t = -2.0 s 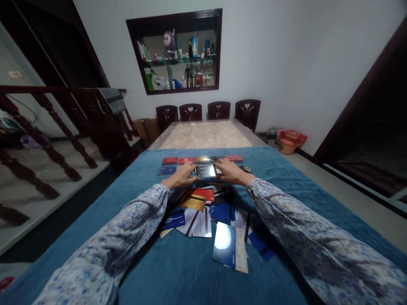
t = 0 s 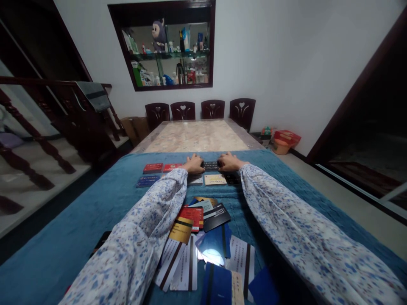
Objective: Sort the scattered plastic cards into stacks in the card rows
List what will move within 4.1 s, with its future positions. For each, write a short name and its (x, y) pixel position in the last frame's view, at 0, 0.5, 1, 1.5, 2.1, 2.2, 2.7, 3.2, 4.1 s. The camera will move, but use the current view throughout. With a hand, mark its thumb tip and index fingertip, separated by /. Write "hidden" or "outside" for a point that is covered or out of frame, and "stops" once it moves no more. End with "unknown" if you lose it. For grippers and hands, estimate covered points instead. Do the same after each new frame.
black card with white text: hidden hidden hidden hidden hidden hidden (115, 254) (115, 254) (91, 258)
left hand: (203, 170)/(204, 167) (203, 170)/(204, 166) (204, 171)/(204, 165) (205, 170)/(204, 166) (202, 169)/(203, 162) (200, 169)/(201, 162) (176, 174)/(179, 174) (139, 200)/(141, 203) (109, 247)/(117, 234)
right hand: (220, 170)/(218, 167) (220, 170)/(218, 166) (219, 170)/(218, 165) (216, 169)/(216, 164) (218, 166)/(216, 161) (218, 165)/(216, 162) (207, 170)/(205, 172) (180, 187)/(179, 189) (131, 246)/(131, 233)

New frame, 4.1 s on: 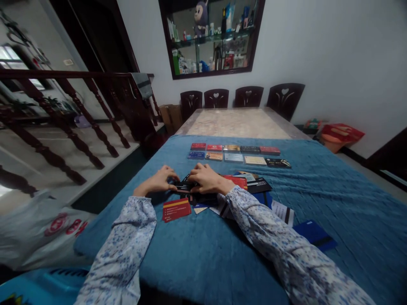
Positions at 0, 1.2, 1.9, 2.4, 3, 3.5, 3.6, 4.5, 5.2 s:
black card with white text: (184, 183) (185, 181) (186, 174) (190, 169) (191, 169) (191, 168) (191, 168) (199, 165) (225, 161)
left hand: (176, 190)/(179, 184) (181, 185)/(180, 183) (179, 176)/(181, 176) (182, 174)/(186, 165) (182, 177)/(186, 164) (182, 177)/(186, 164) (182, 177)/(186, 164) (188, 172)/(193, 163) (211, 168)/(218, 158)
right hand: (192, 191)/(189, 185) (195, 185)/(190, 184) (198, 175)/(195, 172) (201, 173)/(198, 165) (201, 175)/(198, 163) (203, 175)/(199, 165) (203, 175)/(199, 166) (208, 172)/(206, 164) (232, 169)/(231, 162)

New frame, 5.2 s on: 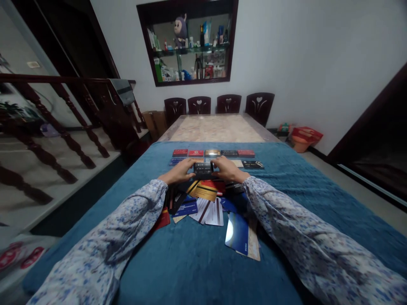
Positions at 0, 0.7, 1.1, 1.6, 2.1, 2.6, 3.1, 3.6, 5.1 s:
black card with white text: (203, 168) (223, 161) (227, 155) (229, 151) stops
left hand: (193, 175)/(200, 165) (212, 167)/(216, 159) (217, 162)/(220, 155) (221, 157)/(223, 152) (221, 156)/(222, 152) (221, 156)/(222, 154) (222, 156)/(222, 153) (221, 156)/(222, 151) (194, 179)/(197, 179)
right hand: (213, 174)/(212, 168) (231, 167)/(230, 161) (235, 162)/(233, 156) (237, 157)/(235, 153) (236, 155)/(234, 153) (236, 156)/(232, 153) (236, 156)/(232, 153) (236, 156)/(232, 151) (216, 172)/(213, 173)

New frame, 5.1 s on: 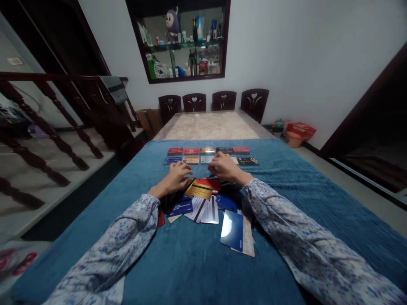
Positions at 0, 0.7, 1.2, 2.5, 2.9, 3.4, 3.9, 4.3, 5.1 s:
gold card with black stripe: (200, 191) (200, 190) (200, 190) (201, 179) (202, 176) (202, 175) (200, 180) (197, 179) (198, 176)
left hand: (189, 178)/(192, 177) (190, 193)/(196, 189) (189, 195)/(197, 187) (189, 180)/(193, 178) (190, 181)/(195, 180) (190, 177)/(194, 176) (192, 180)/(195, 179) (187, 181)/(192, 174) (189, 184)/(193, 172)
right hand: (211, 170)/(208, 171) (204, 195)/(203, 187) (206, 200)/(204, 190) (212, 181)/(211, 183) (210, 177)/(209, 177) (206, 173)/(204, 172) (200, 177)/(199, 176) (208, 176)/(204, 173) (210, 180)/(205, 172)

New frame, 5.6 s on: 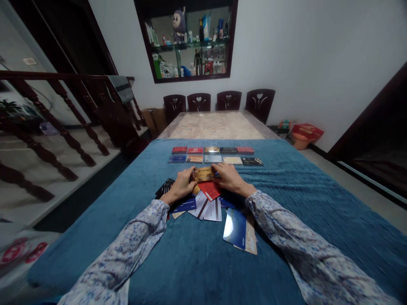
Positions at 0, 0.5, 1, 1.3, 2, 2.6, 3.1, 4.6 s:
gold card with black stripe: (203, 174) (204, 173) (206, 164) (209, 159) (211, 148) stops
left hand: (195, 182)/(197, 169) (194, 180)/(198, 170) (197, 171)/(201, 163) (200, 165)/(203, 158) (202, 154)/(204, 150) (204, 153)/(205, 150) (204, 153)/(205, 151) (202, 153)/(206, 146)
right hand: (215, 178)/(210, 170) (215, 178)/(213, 173) (216, 171)/(215, 165) (217, 165)/(216, 160) (218, 154)/(217, 150) (219, 153)/(217, 150) (218, 154)/(217, 152) (219, 154)/(215, 144)

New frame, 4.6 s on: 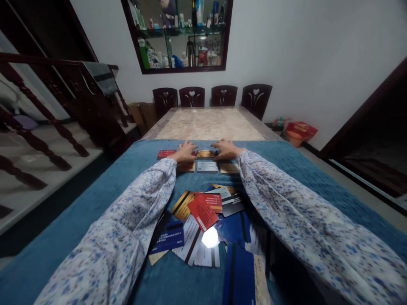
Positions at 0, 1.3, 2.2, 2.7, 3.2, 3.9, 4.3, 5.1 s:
red card: (203, 213) (203, 213) (200, 211) (202, 207) (204, 204) (205, 204) (205, 200) (203, 192)
left hand: (195, 158)/(199, 149) (189, 198)/(198, 192) (188, 206)/(202, 204) (191, 206)/(201, 204) (194, 209)/(199, 205) (194, 201)/(199, 202) (192, 198)/(199, 197) (190, 196)/(197, 187)
right hand: (215, 160)/(209, 147) (214, 198)/(212, 195) (209, 224)/(199, 215) (214, 215)/(209, 213) (217, 211)/(214, 205) (216, 197)/(215, 199) (219, 192)/(210, 189) (218, 193)/(211, 182)

